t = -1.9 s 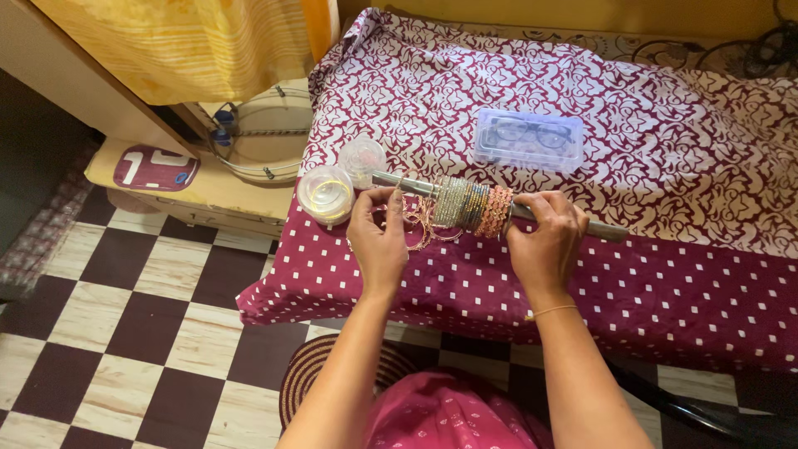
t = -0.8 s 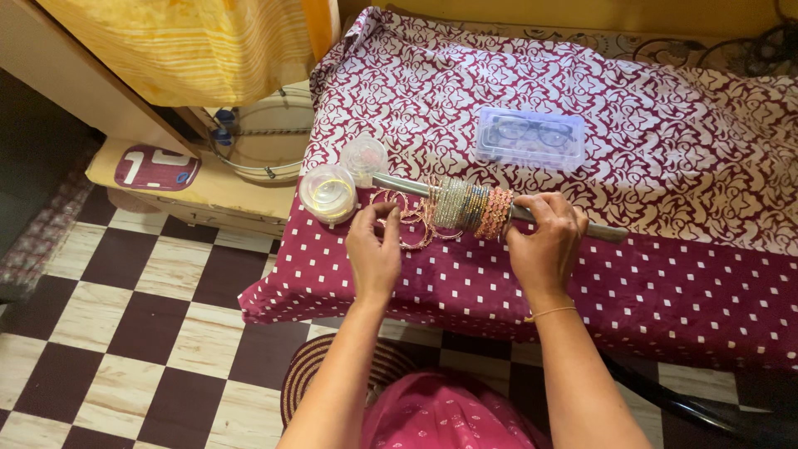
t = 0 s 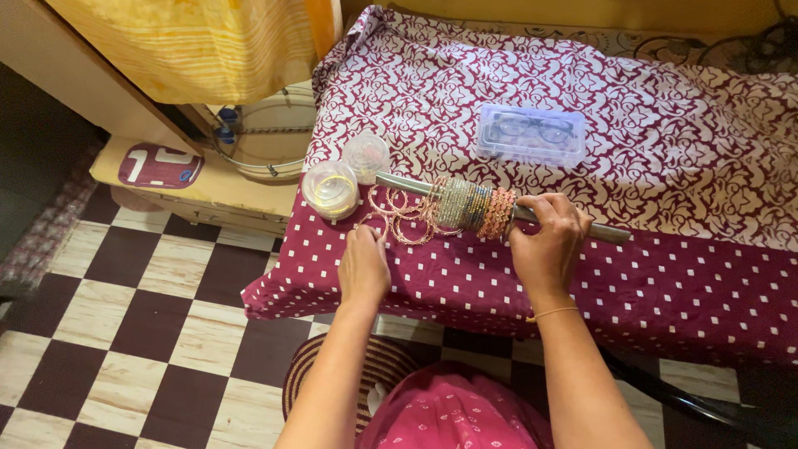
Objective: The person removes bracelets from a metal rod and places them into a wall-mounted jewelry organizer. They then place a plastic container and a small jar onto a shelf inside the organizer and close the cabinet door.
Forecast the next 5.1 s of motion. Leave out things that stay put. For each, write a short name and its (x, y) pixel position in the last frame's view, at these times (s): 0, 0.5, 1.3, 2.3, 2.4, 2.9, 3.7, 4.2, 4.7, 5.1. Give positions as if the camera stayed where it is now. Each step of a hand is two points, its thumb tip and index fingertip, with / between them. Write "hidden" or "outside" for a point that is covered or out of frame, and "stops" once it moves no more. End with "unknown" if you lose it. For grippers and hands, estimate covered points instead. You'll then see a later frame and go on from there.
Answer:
rose-gold bangle: (372, 228) (372, 195) (423, 203) hidden hidden hidden hidden hidden hidden hidden
rose-gold bangle: (388, 201) hidden hidden (389, 204) (390, 205) (379, 218) (376, 181) (405, 195) (423, 202) hidden
left hand: (382, 240)/(373, 240) (368, 197)/(371, 200) (414, 201)/(416, 205) (391, 218)/(395, 204) (377, 234)/(387, 205) (388, 233)/(381, 231) (380, 182)/(381, 183) (403, 192)/(404, 197) (412, 201)/(413, 201) (415, 204)/(415, 205)

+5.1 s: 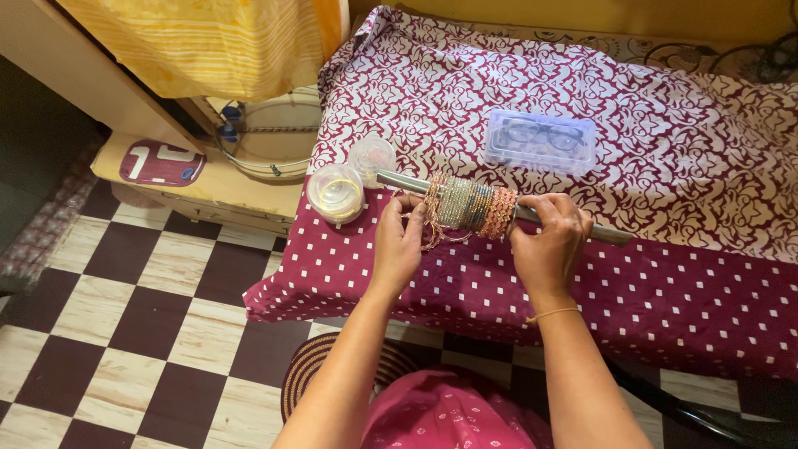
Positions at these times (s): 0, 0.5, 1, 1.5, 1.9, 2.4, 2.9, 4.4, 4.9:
metal rod with stacked bangles: (504, 208) (511, 209) (518, 209) (519, 213) (514, 209) (508, 206) (508, 208) (515, 214) (507, 212)
rose-gold bangle: hidden (410, 207) (400, 220) (383, 195) (387, 180) (419, 194) (436, 201) hidden hidden
rose-gold bangle: hidden hidden hidden (403, 224) (403, 224) hidden hidden (379, 193) (400, 195)
left hand: (421, 206)/(421, 206) (407, 230)/(401, 210) (408, 235)/(397, 232) (382, 197)/(379, 203) (385, 182)/(380, 188) (415, 194)/(408, 199) (428, 205)/(419, 206) (377, 198)/(374, 202) (396, 198)/(390, 203)
right hand: (516, 220)/(518, 203) (523, 220)/(528, 206) (531, 215)/(535, 204) (531, 221)/(536, 209) (528, 221)/(531, 206) (522, 219)/(525, 202) (518, 219)/(524, 206) (527, 226)/(530, 211) (518, 224)/(523, 209)

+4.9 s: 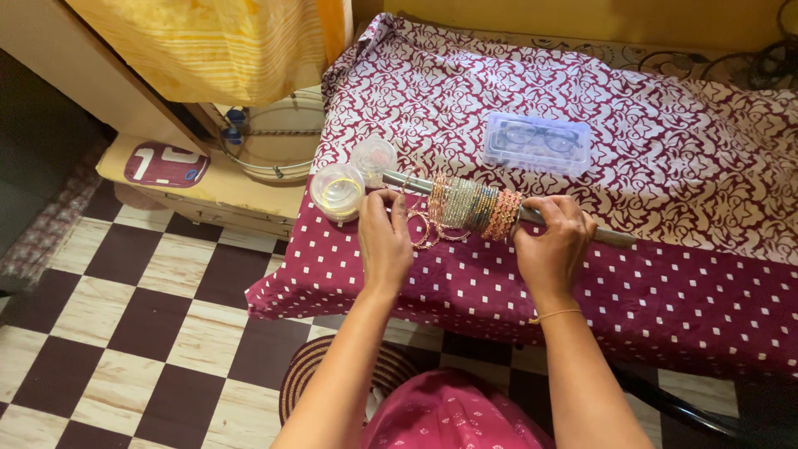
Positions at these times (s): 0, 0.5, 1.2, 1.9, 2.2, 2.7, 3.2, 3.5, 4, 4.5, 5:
rose-gold bangle: (404, 193) (423, 199) hidden hidden hidden hidden hidden hidden hidden hidden hidden
rose-gold bangle: (410, 228) (409, 230) (408, 233) (386, 200) (378, 183) (416, 189) hidden hidden hidden hidden hidden
rose-gold bangle: hidden hidden (421, 235) (421, 235) (421, 235) (421, 235) (421, 235) (422, 233) (409, 237) (386, 183) (408, 182)
left hand: (400, 196)/(394, 201) (411, 206)/(404, 206) (403, 258)/(395, 243) (387, 204)/(385, 213) (376, 188)/(376, 192) (408, 195)/(401, 201) (404, 191)/(398, 195) (428, 253)/(415, 236) (423, 252)/(409, 246) (377, 185)/(374, 189) (405, 180)/(397, 181)

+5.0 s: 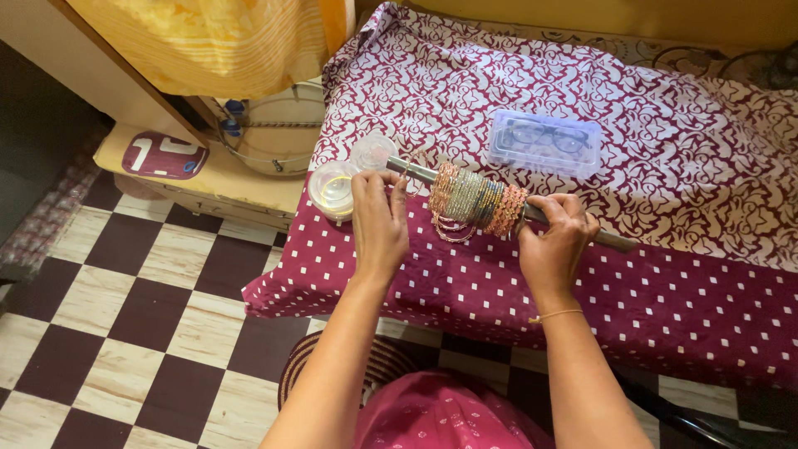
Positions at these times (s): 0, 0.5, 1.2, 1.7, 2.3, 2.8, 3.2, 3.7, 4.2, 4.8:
metal rod with stacked bangles: (510, 206) (497, 196) (524, 197) (519, 199) (517, 206) (515, 207) (522, 206) (543, 211) (529, 206) (529, 207)
rose-gold bangle: (405, 182) (423, 177) hidden hidden hidden hidden hidden hidden hidden hidden
rose-gold bangle: hidden hidden (455, 225) (424, 228) (390, 178) (419, 185) hidden hidden hidden hidden
rose-gold bangle: hidden hidden hidden (451, 214) (451, 214) (451, 214) (451, 214) (442, 219) (414, 214) (418, 225)
rose-gold bangle: hidden hidden hidden hidden hidden hidden hidden (443, 223) (414, 217) (420, 226)
left hand: (402, 180)/(394, 180) (406, 182)/(399, 183) (441, 252)/(440, 230) (426, 244)/(420, 240) (393, 183)/(391, 187) (415, 188)/(409, 191) (411, 193)/(410, 194) (433, 241)/(424, 221) (418, 232)/(410, 225) (424, 244)/(410, 233)
right hand: (527, 222)/(527, 205) (511, 210)/(516, 192) (540, 215)/(544, 195) (534, 215)/(537, 196) (532, 221)/(534, 204) (532, 222)/(533, 202) (541, 222)/(542, 203) (561, 229)/(563, 210) (545, 222)/(547, 203) (542, 222)/(546, 205)

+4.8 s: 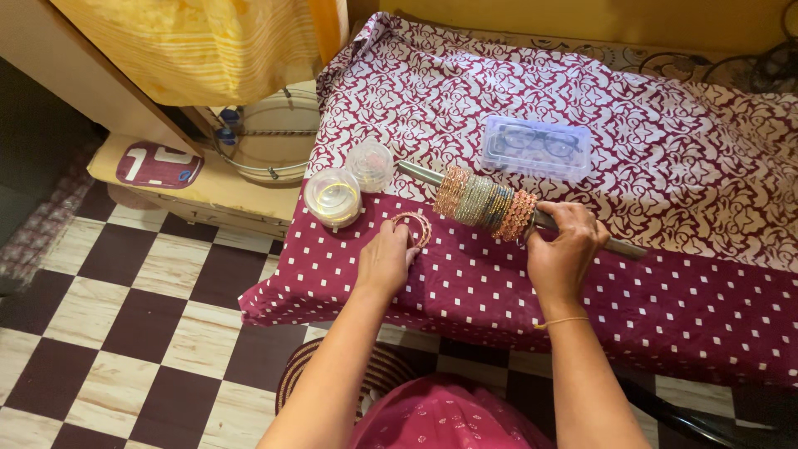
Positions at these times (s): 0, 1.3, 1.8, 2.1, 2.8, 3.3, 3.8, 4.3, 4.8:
metal rod with stacked bangles: (520, 211) (515, 204) (508, 194) (511, 201) (518, 205) (521, 209) (515, 204) (502, 197) (495, 191)
rose-gold bangle: (410, 229) (398, 175) (423, 175) hidden hidden hidden hidden hidden hidden
rose-gold bangle: (413, 231) (404, 226) (404, 226) (406, 227) (403, 225) (382, 176) (429, 186) hidden hidden
left hand: (416, 249)/(402, 238) (399, 175)/(399, 183) (394, 184)/(394, 182) (414, 225)/(402, 220) (414, 239)/(405, 241) (389, 186)/(386, 192) (418, 185)/(408, 193) (402, 177)/(411, 174) (391, 172)/(402, 177)
right hand: (533, 225)/(536, 209) (534, 219)/(535, 201) (522, 208)/(524, 190) (526, 216)/(528, 198) (532, 219)/(534, 202) (535, 225)/(536, 206) (529, 221)/(531, 202) (522, 205)/(523, 188) (510, 196)/(515, 181)

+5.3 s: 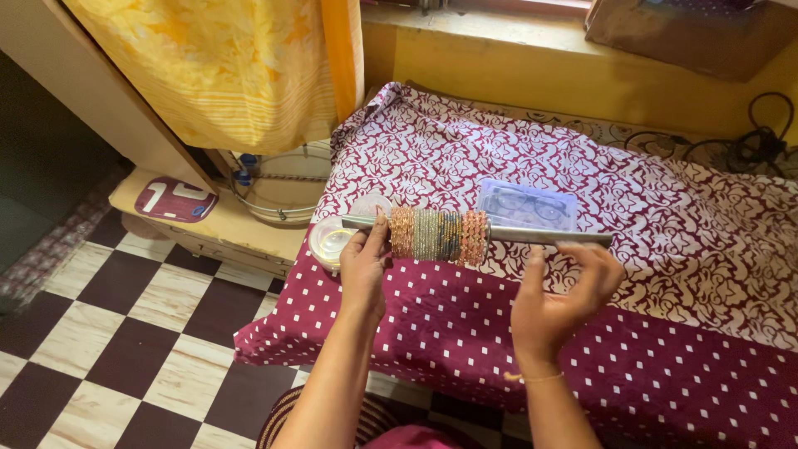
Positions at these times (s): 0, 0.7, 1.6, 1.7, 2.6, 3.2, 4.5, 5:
metal rod with stacked bangles: (475, 233) (466, 233) (385, 261) (369, 265) (44, 259) (45, 125) (69, 87) (30, 104)
beige cabinet door: (102, 85) (102, 85) (102, 85) (102, 85) (102, 85) (102, 85) outside outside
left hand: (379, 221)/(388, 226) (365, 221)/(377, 227) (270, 246)/(286, 243) (255, 254)/(269, 250) outside outside outside outside
right hand: (538, 243)/(557, 251) (529, 221)/(516, 235) (432, 241)/(438, 238) (419, 244)/(421, 242) (103, 234)/(110, 234) (71, 104)/(70, 109) (59, 91)/(70, 98) (14, 112)/(17, 134)

